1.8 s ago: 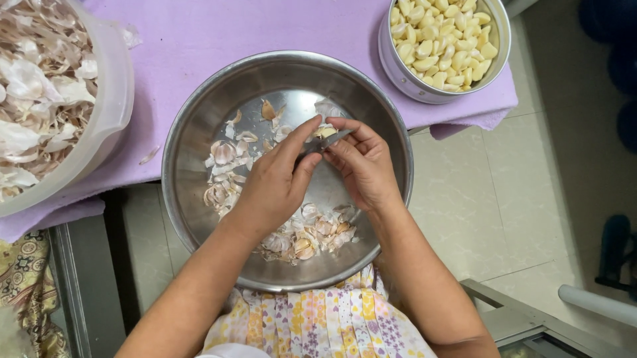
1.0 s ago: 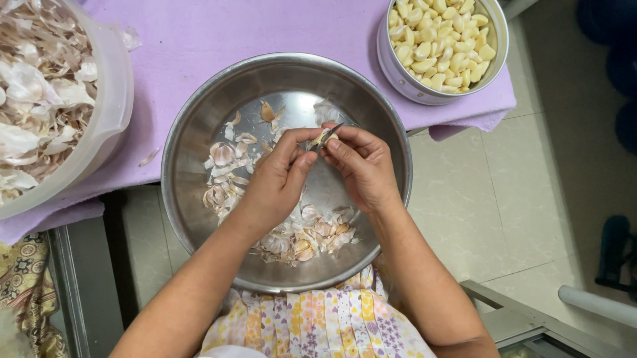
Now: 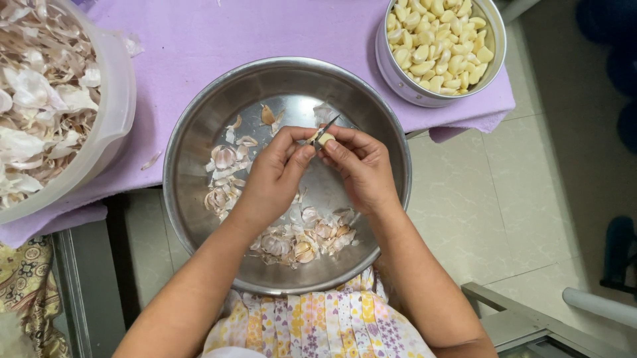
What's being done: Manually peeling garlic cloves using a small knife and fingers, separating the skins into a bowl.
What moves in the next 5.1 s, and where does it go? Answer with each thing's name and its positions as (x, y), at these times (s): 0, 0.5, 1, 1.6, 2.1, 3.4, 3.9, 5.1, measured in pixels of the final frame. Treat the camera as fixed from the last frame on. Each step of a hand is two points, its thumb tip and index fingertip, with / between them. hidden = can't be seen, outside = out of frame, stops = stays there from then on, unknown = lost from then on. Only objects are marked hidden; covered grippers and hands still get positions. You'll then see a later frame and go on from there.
small knife with green handle: (309, 144) (302, 148) (301, 143) (307, 144) (272, 117) (292, 138) (312, 154) (315, 158)
plump garlic clove: (324, 139) (324, 140) (327, 142) (326, 150) (336, 146) (342, 130) (335, 133) (343, 127)
left hand: (307, 146)/(317, 134) (303, 147)/(316, 139) (302, 142)/(312, 134) (307, 146)/(315, 132) (271, 122)/(277, 102) (293, 142)/(304, 114) (320, 155)/(332, 116) (321, 159)/(334, 118)
right hand: (326, 141)/(326, 127) (331, 140)/(327, 125) (337, 143)/(328, 128) (330, 148)/(334, 137) (344, 146)/(335, 131) (349, 139)/(343, 116) (336, 147)/(336, 123) (351, 133)/(339, 115)

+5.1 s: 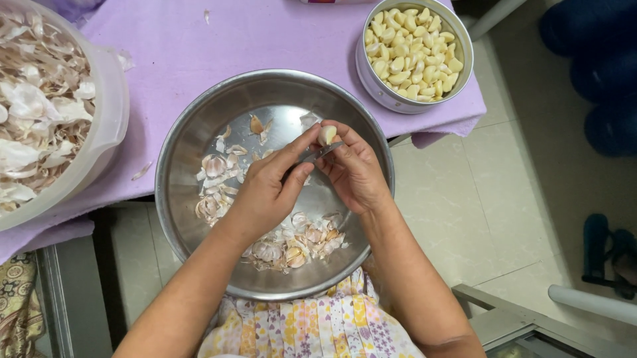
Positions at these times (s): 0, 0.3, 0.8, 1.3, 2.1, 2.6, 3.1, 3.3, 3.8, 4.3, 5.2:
small knife with green handle: (302, 162) (300, 154) (303, 160) (305, 155) (273, 136) (266, 135) (259, 127) (263, 126) (264, 130) (264, 131) (286, 161)
plump garlic clove: (327, 134) (325, 140) (327, 137) (326, 136) (317, 143) hidden hidden hidden hidden hidden hidden
left hand: (308, 163)/(319, 124) (302, 156)/(318, 129) (309, 161)/(322, 125) (305, 160)/(323, 129) (272, 138)/(284, 107) (270, 139)/(273, 103) (260, 131)/(265, 102) (263, 131)/(268, 105) (266, 134)/(267, 105) (264, 136)/(263, 106) (291, 161)/(296, 127)
right hand: (335, 139)/(324, 123) (331, 140)/(320, 127) (333, 140)/(321, 129) (332, 141)/(321, 130) (325, 145)/(314, 125) (436, 57)/(461, 19) (313, 233)/(298, 218) (302, 227)/(290, 225) (320, 252)/(313, 246) (330, 250)/(336, 253) (309, 145)/(308, 125)

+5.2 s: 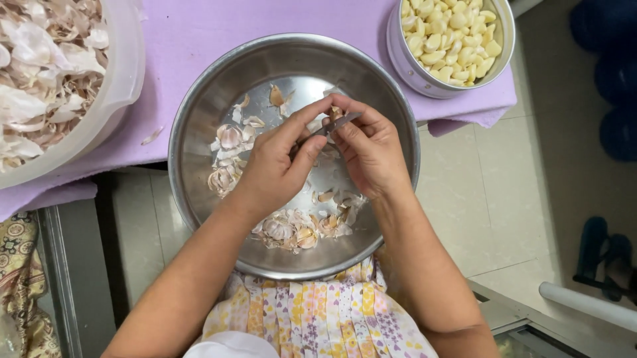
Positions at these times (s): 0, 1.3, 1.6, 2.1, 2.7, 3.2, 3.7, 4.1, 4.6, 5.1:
small knife with green handle: (314, 136) (321, 130) (321, 129) (296, 117) (323, 130) (322, 128) (319, 122) (319, 123) (299, 109) (317, 130)
small garlic clove: (335, 114) (337, 113) (340, 114) (345, 111) (341, 110) (338, 114) (336, 114) (335, 112) (353, 103) (338, 111)
left hand: (319, 136)/(328, 100) (323, 131)/(342, 102) (324, 130)/(340, 102) (299, 116)/(311, 89) (324, 134)/(337, 98) (320, 132)/(339, 103) (318, 125)/(334, 99) (313, 125)/(329, 101) (298, 117)/(307, 85) (318, 132)/(332, 99)
right hand: (335, 121)/(336, 100) (332, 119)/(342, 103) (336, 121)/(347, 109) (343, 114)/(353, 101) (341, 117)/(345, 96) (339, 117)/(344, 98) (330, 123)/(341, 106) (334, 117)/(342, 104) (352, 109)/(352, 91) (342, 119)/(348, 94)

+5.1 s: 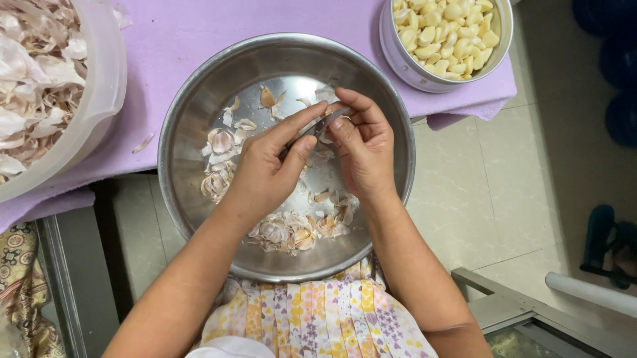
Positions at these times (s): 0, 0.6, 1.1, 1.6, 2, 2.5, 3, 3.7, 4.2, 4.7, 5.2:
small knife with green handle: (309, 132) (309, 132) (309, 129) (312, 129) (286, 111) (279, 109) (286, 108) (309, 131) (305, 131) (312, 131) (308, 124)
small garlic clove: (331, 111) (334, 114) (334, 114) (337, 117) (354, 98) hidden hidden hidden hidden hidden hidden
left hand: (310, 134)/(323, 101) (313, 131)/(332, 105) (307, 132)/(322, 111) (302, 125)/(317, 100) (285, 120)/(295, 89) (282, 115)/(289, 82) (290, 114)/(294, 89) (309, 130)/(320, 105) (308, 139)/(316, 103) (310, 138)/(321, 105) (307, 127)/(322, 98)
right hand: (335, 120)/(341, 92) (338, 119)/(338, 99) (338, 118)/(336, 98) (335, 121)/(337, 98) (356, 108)/(362, 79) (432, 74)/(432, 49) (332, 227)/(330, 234) (319, 130)/(328, 111) (315, 115)/(325, 98) (320, 116)/(327, 108) (321, 116)/(331, 105)

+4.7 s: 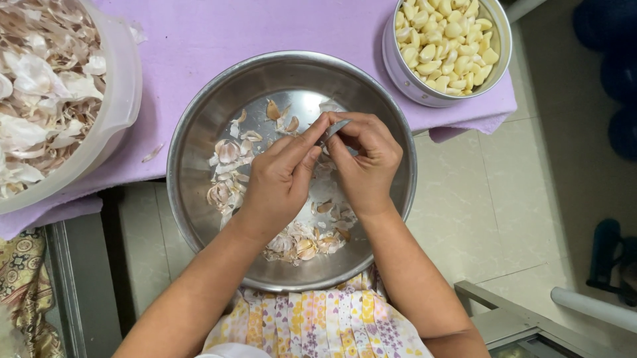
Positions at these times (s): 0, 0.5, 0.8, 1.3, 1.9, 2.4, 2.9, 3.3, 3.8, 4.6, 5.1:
small knife with green handle: (317, 143) (313, 137) (312, 135) (283, 127) (312, 146) (312, 145) (311, 143) (294, 130) (313, 145) stops
slender garlic clove: (329, 129) (329, 128) (330, 124) (352, 114) (330, 129) (331, 128) (332, 126) (339, 121) (333, 127) (335, 129) (338, 129)
left hand: (314, 150)/(325, 119) (312, 140)/(327, 112) (309, 139)/(323, 114) (286, 129)/(291, 96) (315, 151)/(327, 123) (314, 146)/(329, 120) (307, 142)/(321, 118) (290, 135)/(299, 105) (319, 148)/(330, 113) (310, 148)/(326, 123) (312, 149)/(326, 124)
right hand: (325, 129)/(332, 122) (325, 129)/(335, 118) (324, 131)/(334, 115) (352, 118)/(346, 108) (328, 134)/(331, 106) (327, 135)/(333, 107) (329, 134)/(333, 107) (345, 126)/(348, 102) (334, 134)/(341, 116) (333, 132)/(339, 124) (337, 133)/(346, 123)

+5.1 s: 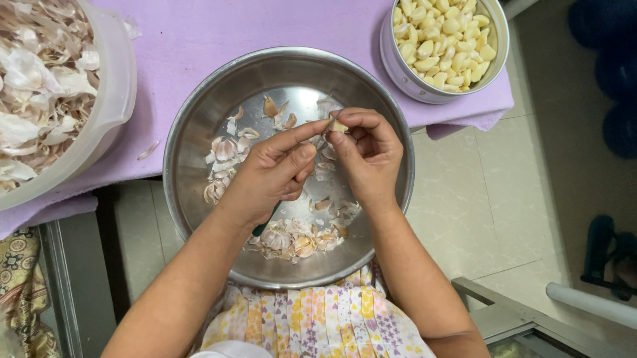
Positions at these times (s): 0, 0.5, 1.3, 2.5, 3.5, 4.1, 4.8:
small knife with green handle: (314, 144) (301, 133) (288, 125) (279, 112) (286, 146) (292, 149) (294, 143)
slender garlic clove: (337, 126) (350, 114) (354, 116) hidden hidden hidden hidden
unpeeled garlic piece with pinkish skin: (305, 246) (305, 246) (305, 246) (309, 231) (307, 147) (306, 153) (308, 148)
left hand: (311, 146)/(325, 122) (300, 139)/(308, 104) (287, 130)/(298, 97) (281, 120)/(282, 88) (318, 156)/(304, 136) (306, 152)/(301, 145) (312, 156)/(304, 140)
right hand: (336, 131)/(345, 121) (356, 118)/(356, 103) (369, 112)/(366, 98) (309, 240)/(299, 226) (318, 139)/(314, 126) (314, 144)/(309, 136) (326, 137)/(314, 127)

